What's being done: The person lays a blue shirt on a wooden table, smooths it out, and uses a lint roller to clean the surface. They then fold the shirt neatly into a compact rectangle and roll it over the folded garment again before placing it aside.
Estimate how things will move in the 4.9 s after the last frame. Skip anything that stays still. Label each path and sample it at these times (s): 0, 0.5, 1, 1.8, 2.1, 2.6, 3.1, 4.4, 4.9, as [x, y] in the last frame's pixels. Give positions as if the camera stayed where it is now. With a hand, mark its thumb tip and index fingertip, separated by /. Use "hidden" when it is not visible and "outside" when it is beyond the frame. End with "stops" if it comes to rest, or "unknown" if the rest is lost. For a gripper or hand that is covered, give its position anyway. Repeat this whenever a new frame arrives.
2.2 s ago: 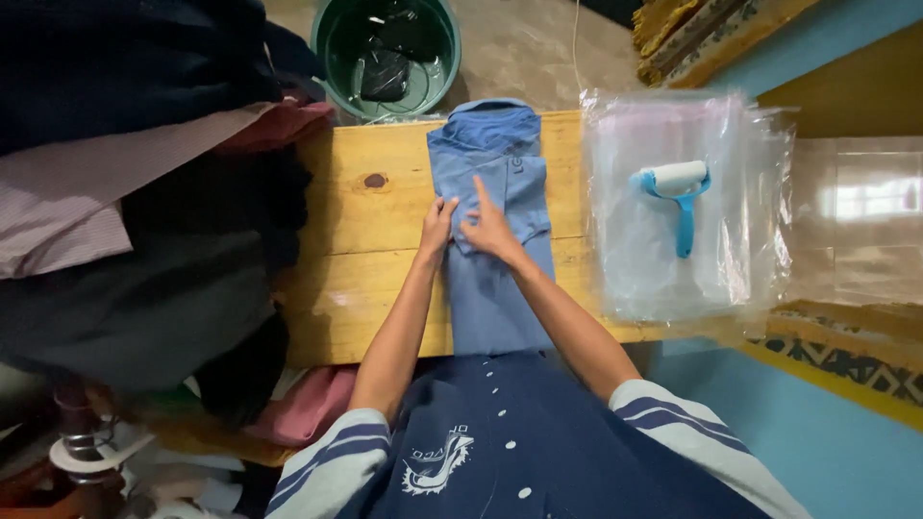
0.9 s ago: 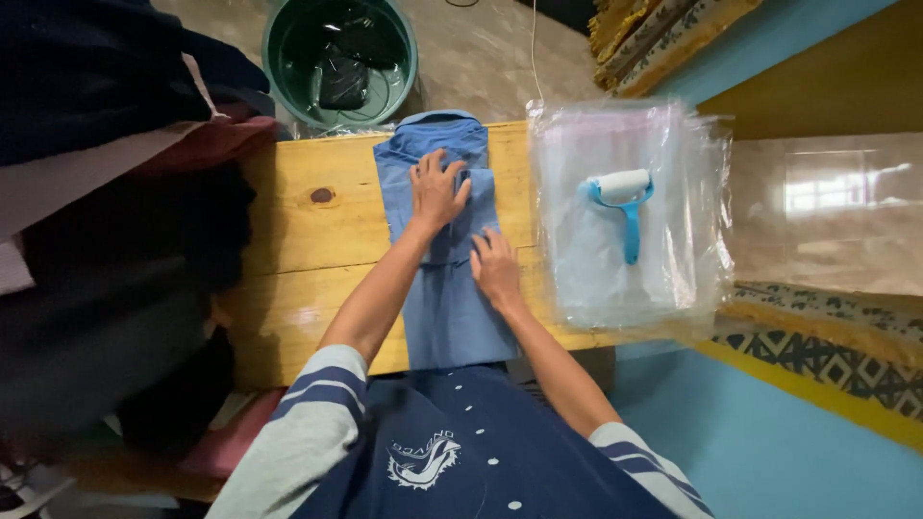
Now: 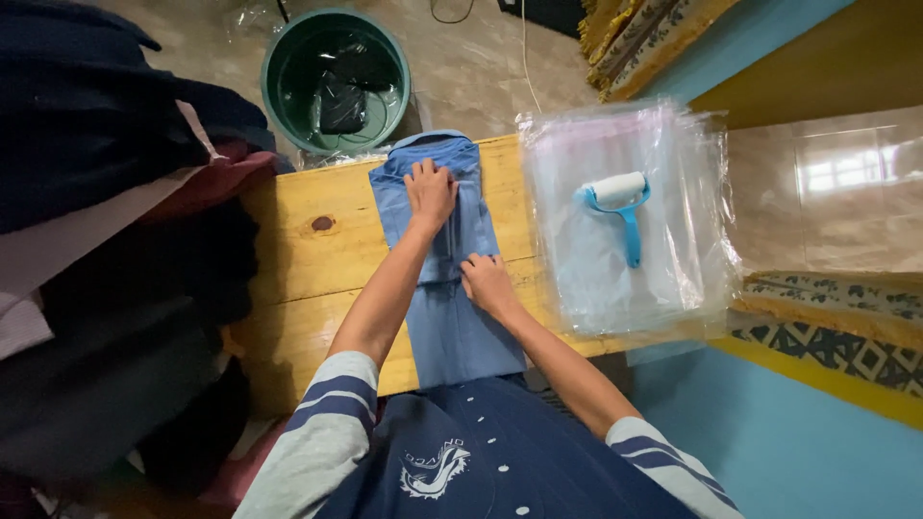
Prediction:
left hand: [454, 184]/[446, 183] [473, 180]/[477, 160] [471, 152]/[471, 126] [405, 226]/[393, 224] [403, 227]/[394, 229] [399, 225]/[393, 224] [410, 225]/[399, 213] [395, 204]/[392, 202] [394, 197]/[389, 202]
right hand: [464, 276]/[464, 270] [475, 251]/[480, 231] [469, 245]/[476, 228] [441, 213]/[433, 190] [442, 198]/[446, 189] [440, 191]/[441, 189] [457, 192]/[458, 188] [452, 187]/[455, 185] [459, 188]/[470, 190]

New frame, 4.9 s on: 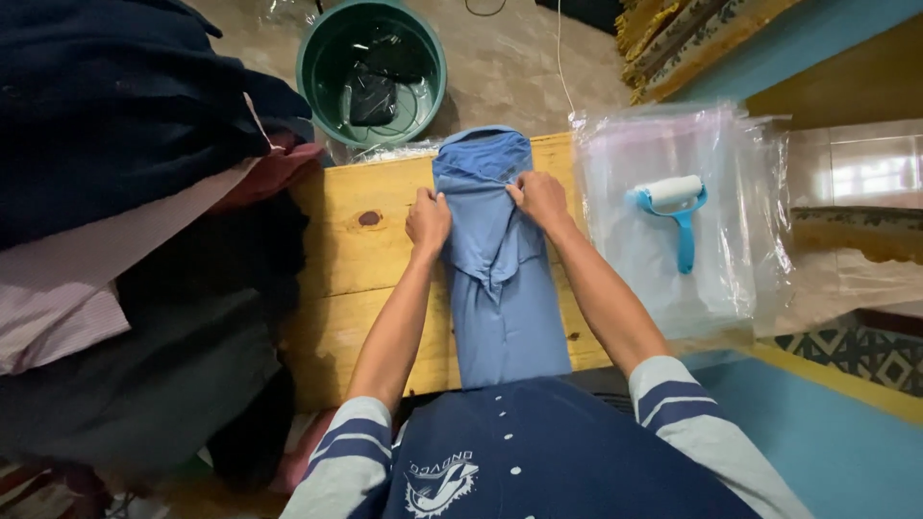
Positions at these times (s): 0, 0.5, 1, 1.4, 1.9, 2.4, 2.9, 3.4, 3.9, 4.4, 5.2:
left hand: [441, 196]/[436, 201] [441, 194]/[434, 199] [448, 233]/[433, 226] [456, 236]/[431, 229] [504, 205]/[498, 198] [466, 216]/[467, 192] [473, 239]/[470, 205] [488, 316]/[477, 282] [469, 280]/[466, 260] [488, 343]/[487, 332] [493, 260]/[503, 251]
right hand: [508, 188]/[518, 191] [513, 190]/[515, 184] [507, 199]/[514, 179] [480, 256]/[519, 222] [488, 286]/[489, 281] [480, 273]/[489, 244] [470, 269]/[483, 233] [489, 304]/[499, 273] [514, 263]/[519, 235] [502, 345]/[513, 337] [504, 377]/[515, 364]

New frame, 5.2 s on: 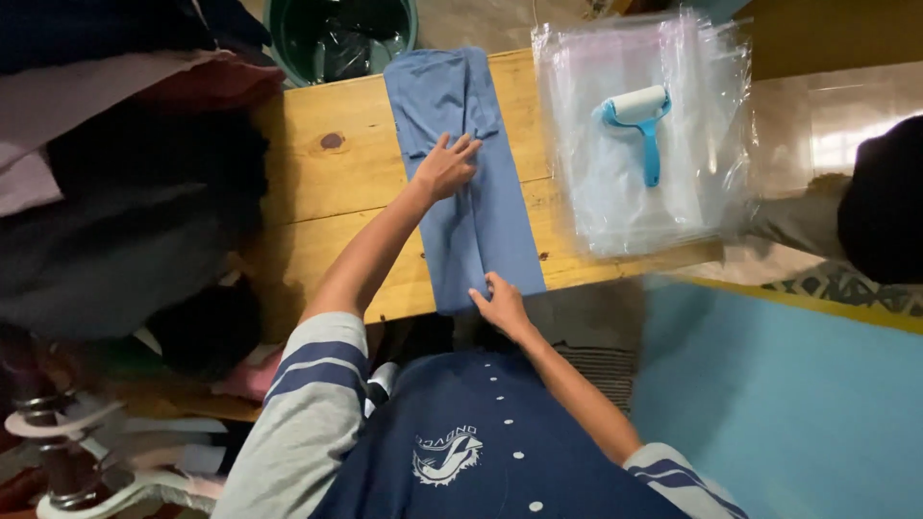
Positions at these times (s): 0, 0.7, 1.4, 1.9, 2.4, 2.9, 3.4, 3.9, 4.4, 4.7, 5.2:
blue shirt: [466, 185] [461, 181] [461, 173] [462, 177] [469, 201] [461, 163] [462, 169] [468, 192] [473, 181] stops
left hand: [458, 181]/[469, 171] [464, 260]/[462, 231] [436, 322]/[447, 323] [464, 312]/[462, 319] [453, 319]/[424, 293] [441, 233]/[438, 234] [446, 260]/[434, 263] [447, 268]/[439, 270] [432, 129]/[428, 132] [431, 121]/[426, 118] [411, 107]/[412, 117]
right hand: [471, 293]/[484, 282] [487, 317]/[499, 306] [538, 304]/[541, 296] [528, 305]/[542, 315] [542, 314]/[553, 281] [509, 209]/[516, 208] [512, 240]/[523, 238] [530, 257]/[528, 257] [502, 117]/[501, 119] [505, 109]/[507, 114] [512, 89]/[511, 107]

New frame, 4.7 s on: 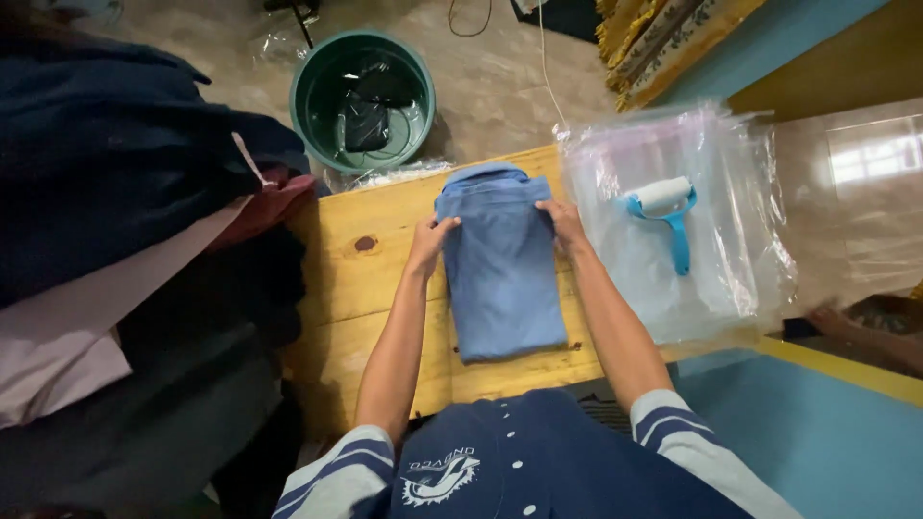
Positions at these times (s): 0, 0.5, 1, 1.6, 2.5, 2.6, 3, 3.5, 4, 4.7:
blue shirt: [500, 265] [501, 263] [501, 258] [496, 246] [485, 238] stops
blue-handled lint roller: [669, 213] [669, 213] [669, 213] [669, 213] [669, 213] [669, 213] [666, 209] [492, 266] [458, 326] [517, 210]
left hand: [462, 220]/[457, 213] [440, 200]/[441, 207] [488, 213]/[474, 184] [479, 199]/[451, 173] [488, 307]/[472, 274] [488, 305]/[471, 274] [539, 330]/[541, 297] [505, 279]/[504, 283] [447, 334]/[434, 352] [523, 218]/[520, 228]
right hand: [533, 201]/[535, 204] [538, 180]/[537, 193] [509, 204]/[526, 173] [492, 192]/[507, 157] [571, 283]/[583, 259] [642, 260]/[664, 232] [659, 253]/[678, 250] [532, 351]/[531, 328] [529, 311]/[537, 275] [520, 311]/[536, 275]

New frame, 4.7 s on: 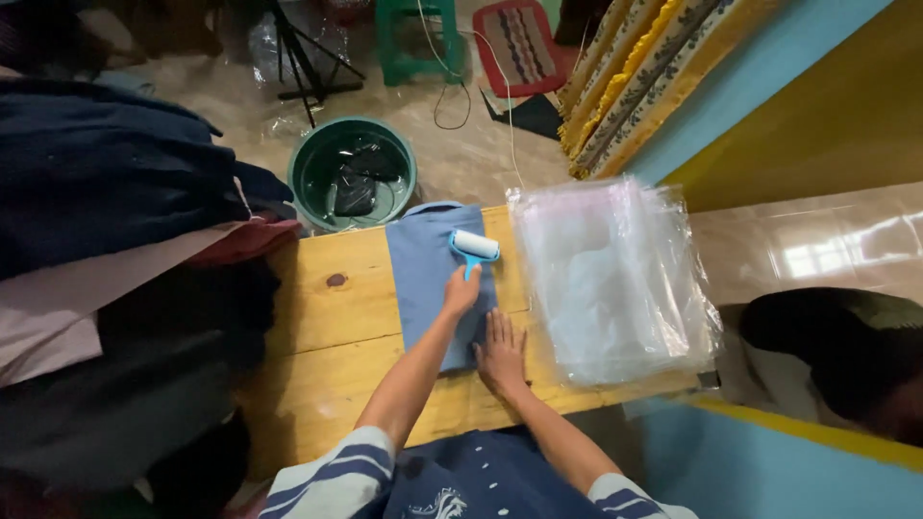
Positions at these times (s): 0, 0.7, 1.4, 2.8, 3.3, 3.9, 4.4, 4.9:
blue shirt: [441, 285] [441, 285] [451, 306] [446, 312] [448, 314] [455, 306] [462, 308] [447, 298]
blue-handled lint roller: [473, 257] [400, 348] [401, 298] [436, 216] [412, 232] [316, 298] [308, 305] [314, 311]
left hand: [478, 263]/[476, 274] [393, 359]/[386, 376] [411, 308]/[420, 326] [434, 231]/[431, 235] [401, 234]/[398, 239] [328, 315]/[323, 317] [339, 346]/[310, 338] [414, 394]/[379, 375]
right hand: [474, 347]/[487, 313] [468, 326]/[476, 293] [426, 345]/[431, 314] [455, 296]/[469, 263] [445, 263]/[448, 233] [411, 382]/[401, 353] [430, 410]/[415, 396] [421, 393]/[411, 381]

